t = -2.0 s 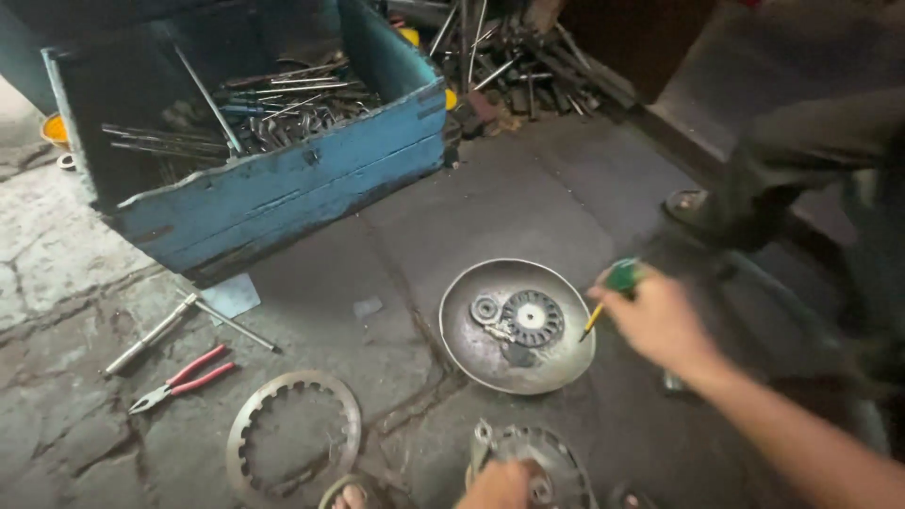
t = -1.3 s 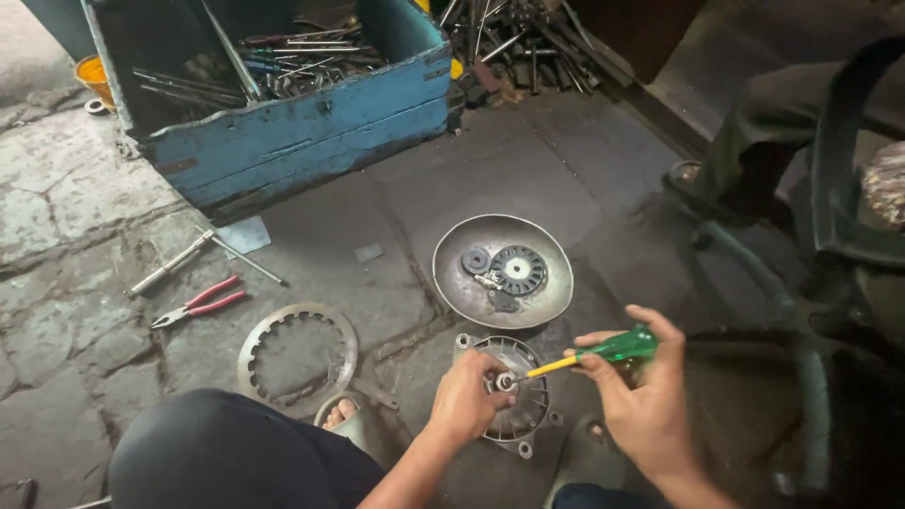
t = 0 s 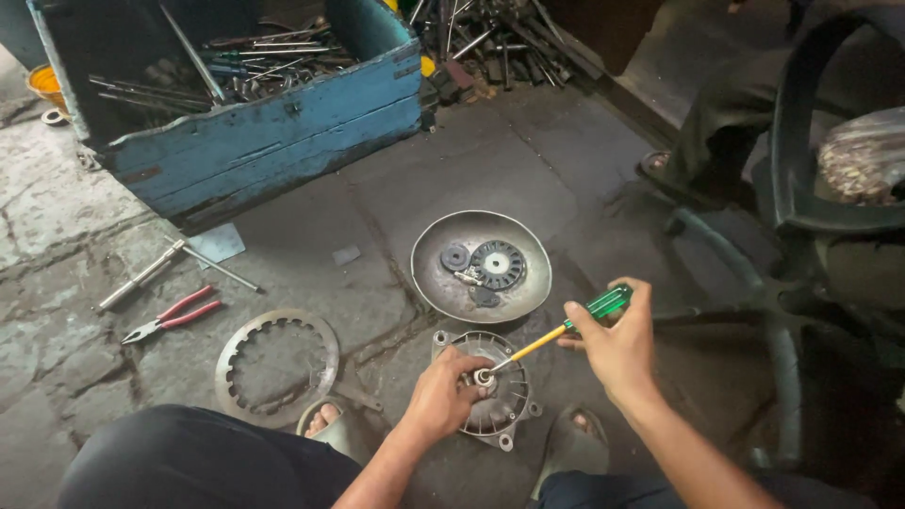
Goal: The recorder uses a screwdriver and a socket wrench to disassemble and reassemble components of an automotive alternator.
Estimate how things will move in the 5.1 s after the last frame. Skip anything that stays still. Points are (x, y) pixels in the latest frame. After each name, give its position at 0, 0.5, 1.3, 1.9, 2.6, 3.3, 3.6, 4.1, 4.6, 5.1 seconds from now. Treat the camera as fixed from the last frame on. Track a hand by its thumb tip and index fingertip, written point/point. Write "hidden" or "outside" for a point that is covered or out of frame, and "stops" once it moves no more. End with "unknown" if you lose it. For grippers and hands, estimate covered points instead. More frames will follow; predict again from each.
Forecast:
green and yellow screwdriver: (564, 328) (557, 327) (568, 335) (567, 334) (522, 360) (522, 355) (518, 354) stops
right hand: (571, 307)/(609, 285) (559, 314)/(590, 281) (588, 321)/(616, 296) (570, 325)/(601, 295) (498, 369)/(497, 365) (498, 368)/(499, 369) (494, 367)/(497, 365) stops

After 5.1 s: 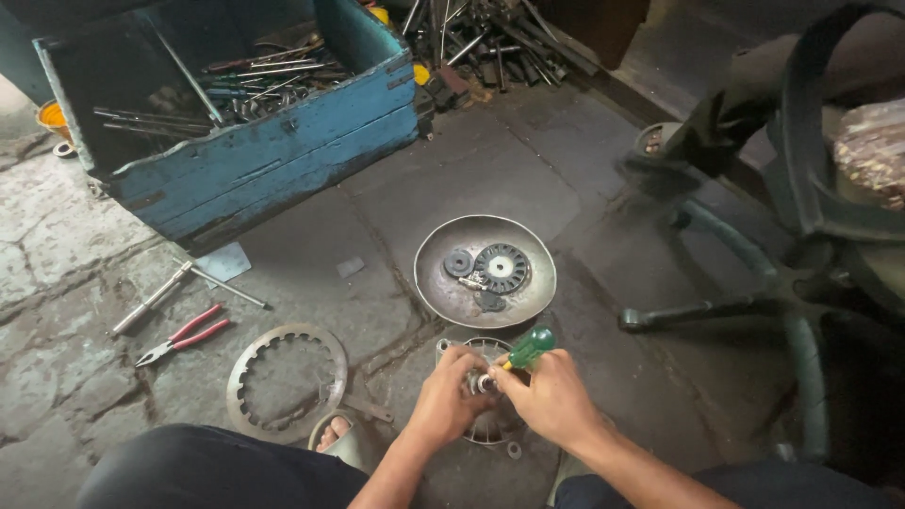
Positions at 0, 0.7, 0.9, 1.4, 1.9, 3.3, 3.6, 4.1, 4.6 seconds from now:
green and yellow screwdriver: (518, 358) (551, 321) (555, 329) (531, 352) (535, 331) (558, 407) (551, 381) (739, 399) (699, 385)
metal alternator: (485, 390) (486, 390) (487, 389) (488, 392) (484, 394) (491, 383) (479, 388) (537, 352) (529, 363)
left hand: (492, 405)/(485, 369) (490, 409)/(485, 367) (490, 411)/(486, 368) (449, 377)/(465, 337) (475, 366)/(468, 343) (438, 323)/(447, 346) (417, 313)/(436, 331) (261, 321)/(405, 327) (259, 342)/(407, 354)
right hand: (495, 370)/(495, 364) (522, 336)/(516, 350) (528, 339)/(522, 354) (514, 347)/(511, 350) (504, 346)/(501, 345) (553, 385)/(541, 401) (541, 370)/(533, 398) (684, 358)/(652, 359) (617, 347)/(633, 337)

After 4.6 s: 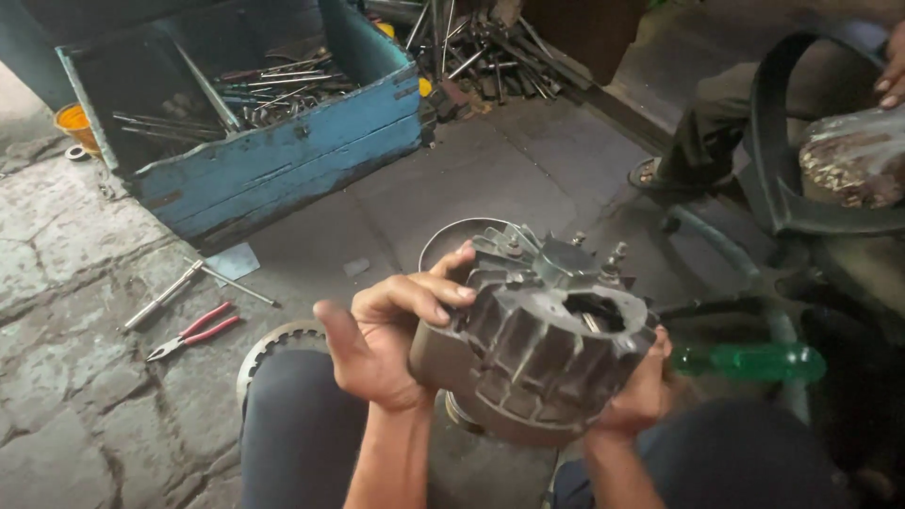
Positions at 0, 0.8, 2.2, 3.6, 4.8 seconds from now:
green and yellow screwdriver: (693, 362) (616, 331) (546, 381) (556, 380) (571, 358)
metal alternator: (540, 336) (509, 345) (493, 389) (497, 382) (486, 369)
left hand: (311, 305)/(437, 318) (433, 287)/(474, 263) (449, 331)/(456, 346) (451, 340)/(447, 348) (428, 313)/(426, 335)
right hand: (618, 330)/(632, 321) (593, 327)/(585, 342) (537, 383)/(543, 390) (548, 379)/(548, 391) (540, 358)/(546, 367)

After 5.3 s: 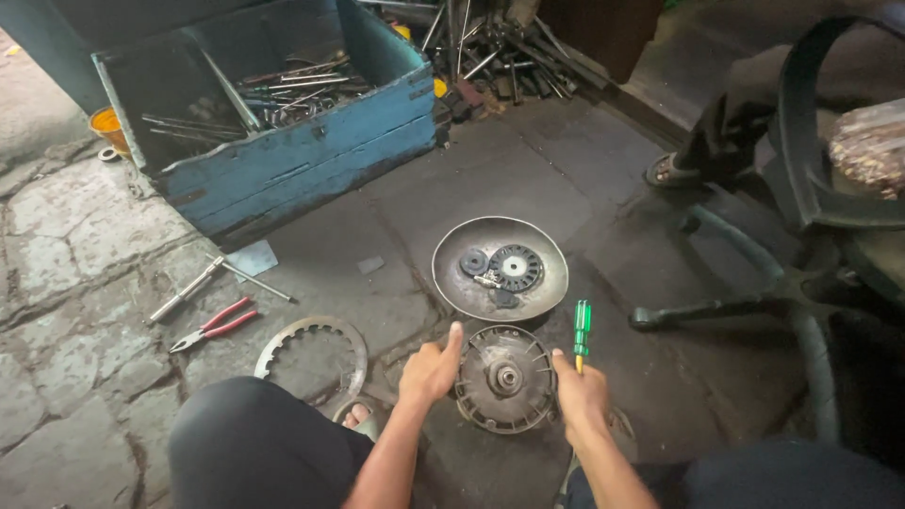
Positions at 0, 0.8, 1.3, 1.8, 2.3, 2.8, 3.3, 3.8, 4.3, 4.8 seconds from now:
green and yellow screwdriver: (580, 356) (644, 333) (563, 410) (559, 405) (581, 384) (574, 389) (575, 391) (574, 391) (571, 392) (583, 400)
left hand: (455, 325)/(439, 353) (493, 369)/(482, 347) (509, 386)/(491, 356) (499, 387)/(504, 359) (500, 384)/(504, 358) (500, 385)/(501, 355) (509, 388)/(494, 358) (509, 389)/(498, 349) (505, 388)/(502, 354) (508, 391)/(496, 341)
right hand: (556, 352)/(558, 382) (625, 317)/(595, 339) (538, 390)/(532, 382) (532, 388)/(534, 383) (550, 369)/(542, 373) (546, 374)/(538, 376) (546, 374)/(536, 378) (544, 374)/(535, 378) (542, 376)/(534, 380) (553, 379)/(546, 380)

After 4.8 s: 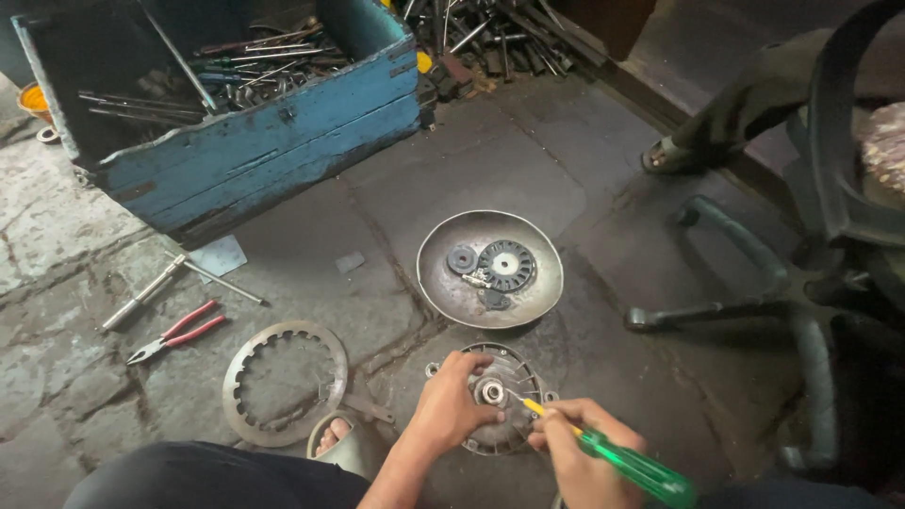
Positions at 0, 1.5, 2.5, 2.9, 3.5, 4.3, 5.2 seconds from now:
green and yellow screwdriver: (585, 438) (531, 459) (583, 446) (564, 444) (554, 403) (529, 452) (524, 476)
left hand: (500, 419)/(488, 361) (503, 387)/(493, 356) (497, 413)/(503, 381) (503, 416)/(494, 385) (501, 416)/(495, 385) (504, 399)/(499, 363) (502, 405)/(513, 369)
right hand: (552, 413)/(544, 412) (502, 445)/(508, 420) (556, 419)/(558, 416) (538, 422)/(543, 419) (531, 395)/(530, 405) (508, 418)/(517, 416) (509, 424)/(518, 423)

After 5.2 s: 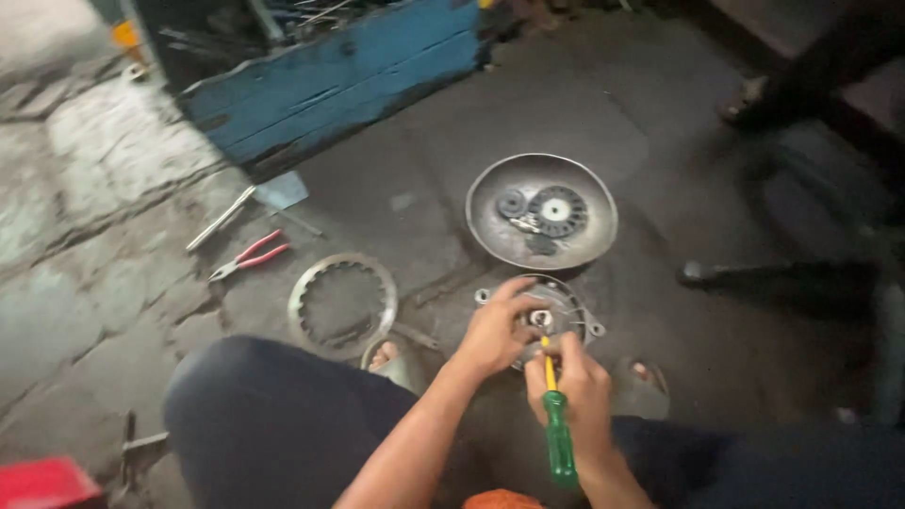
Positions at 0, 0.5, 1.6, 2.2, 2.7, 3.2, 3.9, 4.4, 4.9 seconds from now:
green and yellow screwdriver: (553, 399) (613, 382) (677, 377) (696, 407) (663, 387) (569, 402) (571, 440) (572, 468) hidden
left hand: (537, 338)/(551, 305) (544, 340)/(537, 310) (521, 323)/(532, 302) (484, 283)/(487, 267) (494, 303)/(486, 283) (510, 314)/(507, 298) (528, 366)/(504, 294) (535, 364)/(503, 293) (539, 368)/(503, 292)
right hand: (543, 352)/(552, 352) (569, 340)/(571, 348) (632, 330)/(629, 332) (646, 355)/(684, 314) (683, 389)/(677, 348) (567, 404)/(563, 371) (564, 378)/(557, 347) (564, 392)/(560, 340) (562, 392)/(562, 338)

